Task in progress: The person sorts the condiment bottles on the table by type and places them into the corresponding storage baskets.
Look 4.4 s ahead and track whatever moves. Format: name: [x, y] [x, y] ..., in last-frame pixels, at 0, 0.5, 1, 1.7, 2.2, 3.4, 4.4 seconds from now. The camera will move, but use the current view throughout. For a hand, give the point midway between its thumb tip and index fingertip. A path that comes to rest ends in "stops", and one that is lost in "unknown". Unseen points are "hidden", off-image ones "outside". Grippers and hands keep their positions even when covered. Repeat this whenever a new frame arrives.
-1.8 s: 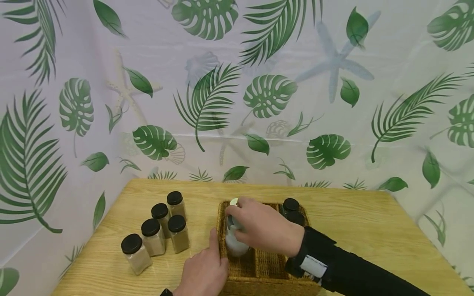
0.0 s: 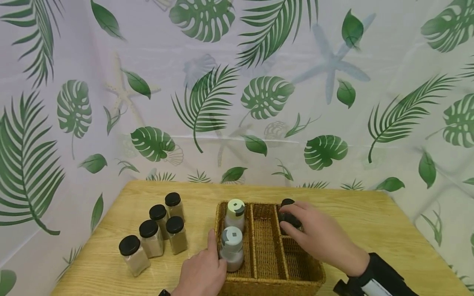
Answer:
black-lidded jar of brown spice: [176, 235] [176, 235] [176, 235] [176, 235] [176, 235] [180, 235] [237, 223]
left hand: [226, 235] [227, 235] [226, 235] [226, 234] [227, 231] [191, 220] [244, 207]
right hand: [284, 213] [310, 219] [313, 228] [309, 231] stops

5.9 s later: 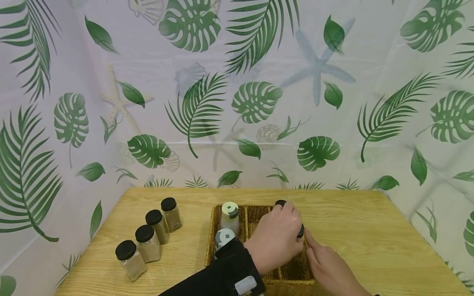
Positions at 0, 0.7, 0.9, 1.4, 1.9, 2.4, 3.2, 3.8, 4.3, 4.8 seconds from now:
black-lidded jar of brown spice: [298, 241] [293, 245] [292, 247] [289, 250] [289, 250] [289, 250] [289, 250] [289, 250] [294, 252] [299, 254]
left hand: [298, 225] [298, 234] [298, 233] [268, 221] [234, 218] [222, 219] [254, 232] [288, 236] [298, 235] [299, 237]

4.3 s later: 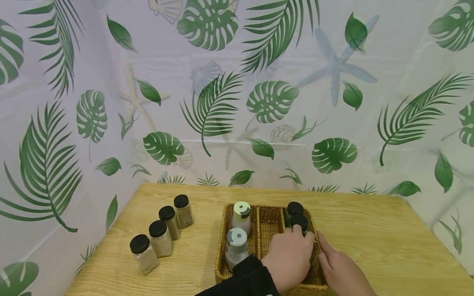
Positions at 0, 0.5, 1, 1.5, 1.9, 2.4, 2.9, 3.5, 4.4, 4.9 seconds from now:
black-lidded jar of brown spice: [307, 256] [313, 258] [306, 236] [281, 236] hidden hidden hidden [258, 219] stops
left hand: [312, 239] [313, 241] [307, 226] [288, 214] [284, 211] [281, 209] [280, 209] [262, 197] [195, 198] [195, 197]

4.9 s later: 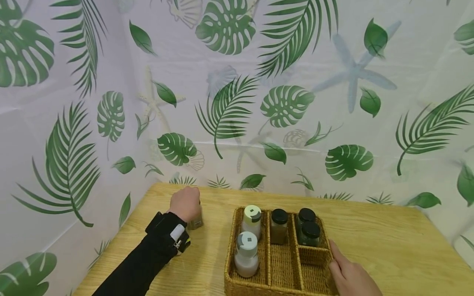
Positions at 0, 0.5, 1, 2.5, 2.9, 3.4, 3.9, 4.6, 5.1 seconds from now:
black-lidded jar of tan spice: [195, 215] [198, 205] [212, 193] [288, 244] hidden hidden hidden [277, 247] [277, 247]
left hand: [206, 198] [209, 191] [222, 181] [292, 222] [292, 230] [290, 238] [290, 231] [222, 194] [194, 208]

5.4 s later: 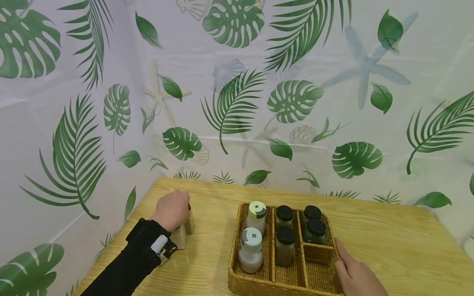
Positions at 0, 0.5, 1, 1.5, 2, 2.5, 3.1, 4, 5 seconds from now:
black-lidded jar of olive-brown spice: [187, 220] [188, 213] [208, 198] [244, 204] [286, 230] hidden hidden [292, 268] [288, 269]
left hand: [196, 205] [197, 201] [214, 186] [248, 192] [281, 220] [300, 241] [296, 259] [289, 248] [220, 219]

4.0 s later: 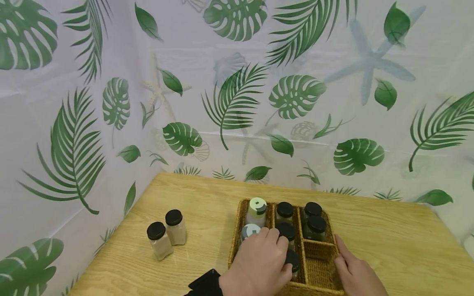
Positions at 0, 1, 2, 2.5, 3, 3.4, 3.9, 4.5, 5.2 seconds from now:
black-lidded jar of white powder: [176, 227] [176, 227] [181, 228] [187, 222] [198, 207] [227, 202] [278, 208] [342, 236] [351, 256]
left hand: [290, 245] [220, 215] [192, 211] [196, 205] [205, 191] [232, 184] [275, 189] [322, 211] [339, 231]

